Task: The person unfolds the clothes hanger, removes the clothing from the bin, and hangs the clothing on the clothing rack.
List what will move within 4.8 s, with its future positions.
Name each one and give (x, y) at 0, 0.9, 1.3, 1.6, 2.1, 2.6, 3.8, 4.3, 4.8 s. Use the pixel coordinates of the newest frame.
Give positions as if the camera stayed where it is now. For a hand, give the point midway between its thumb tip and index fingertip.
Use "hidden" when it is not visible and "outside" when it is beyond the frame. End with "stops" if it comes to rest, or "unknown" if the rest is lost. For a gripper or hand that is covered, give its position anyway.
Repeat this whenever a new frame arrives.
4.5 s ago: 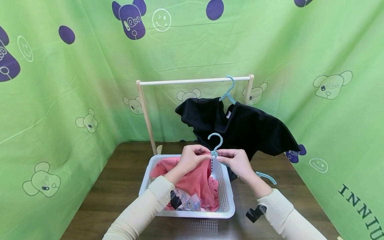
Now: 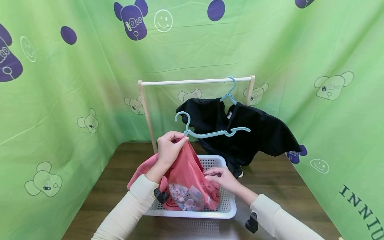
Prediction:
light blue plastic hanger: (187, 133) (184, 132) (182, 133) (182, 134) (181, 136) (180, 140) (175, 141) (173, 143) (179, 145)
left hand: (197, 136) (194, 135) (193, 136) (193, 138) (191, 140) (189, 145) (181, 148) (180, 149) (184, 151)
right hand: (215, 175) (220, 181) (229, 172) (231, 171) (234, 166) (244, 157) (249, 151) (248, 152) (240, 159)

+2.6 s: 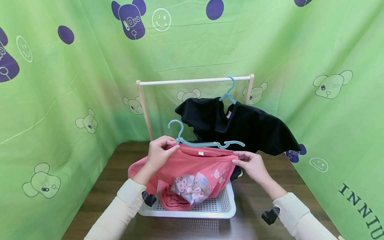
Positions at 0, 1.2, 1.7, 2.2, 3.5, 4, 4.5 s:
left hand: (188, 145) (180, 148) (179, 149) (183, 151) (190, 150) stops
right hand: (243, 157) (248, 150) (247, 151) (239, 159) (231, 152) stops

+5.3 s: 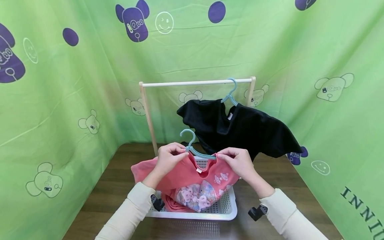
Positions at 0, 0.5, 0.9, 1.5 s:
light blue plastic hanger: (189, 148) (194, 149) (194, 145) (200, 137)
left hand: (197, 153) (201, 153) (202, 149) (200, 143)
right hand: (228, 154) (219, 155) (219, 154) (225, 147)

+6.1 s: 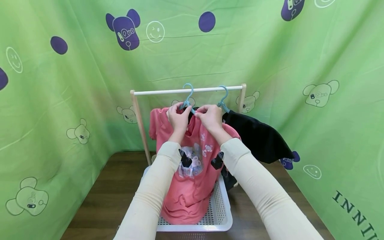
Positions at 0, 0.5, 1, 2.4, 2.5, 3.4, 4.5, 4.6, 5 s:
left hand: (197, 104) (195, 107) (196, 108) (189, 135) (188, 141) (185, 179) (196, 195) (197, 194) (195, 192)
right hand: (206, 112) (205, 114) (207, 115) (207, 135) (207, 143) (204, 187) (197, 196) (196, 194) (198, 192)

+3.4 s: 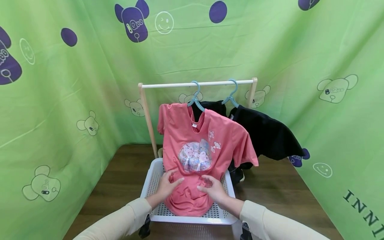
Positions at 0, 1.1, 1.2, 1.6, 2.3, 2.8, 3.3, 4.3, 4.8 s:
pink printed T-shirt: (195, 159) (196, 158) (196, 158) (196, 157) (197, 155) (197, 153) (197, 152) (197, 146) (197, 146)
left hand: (191, 174) (202, 189) (203, 189) (201, 186) (202, 179) (201, 172) (200, 164) (196, 148) (192, 145)
right hand: (210, 182) (203, 190) (202, 189) (204, 186) (204, 176) (203, 172) (202, 169) (204, 152) (202, 161)

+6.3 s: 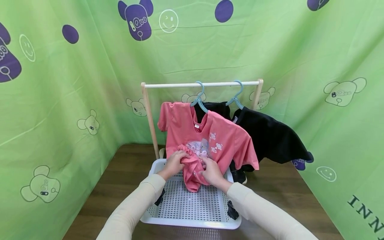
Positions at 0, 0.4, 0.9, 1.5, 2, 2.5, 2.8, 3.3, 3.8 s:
pink printed T-shirt: (200, 147) (200, 147) (202, 144) (203, 140) (204, 141) (204, 141) (204, 141) (204, 139) (203, 137)
left hand: (197, 161) (196, 157) (198, 148) (199, 148) (204, 155) (209, 162) (207, 160) (205, 152) (203, 148)
right hand: (209, 164) (211, 162) (208, 160) (218, 147) (212, 159) (217, 163) (221, 162) (220, 155) (220, 151)

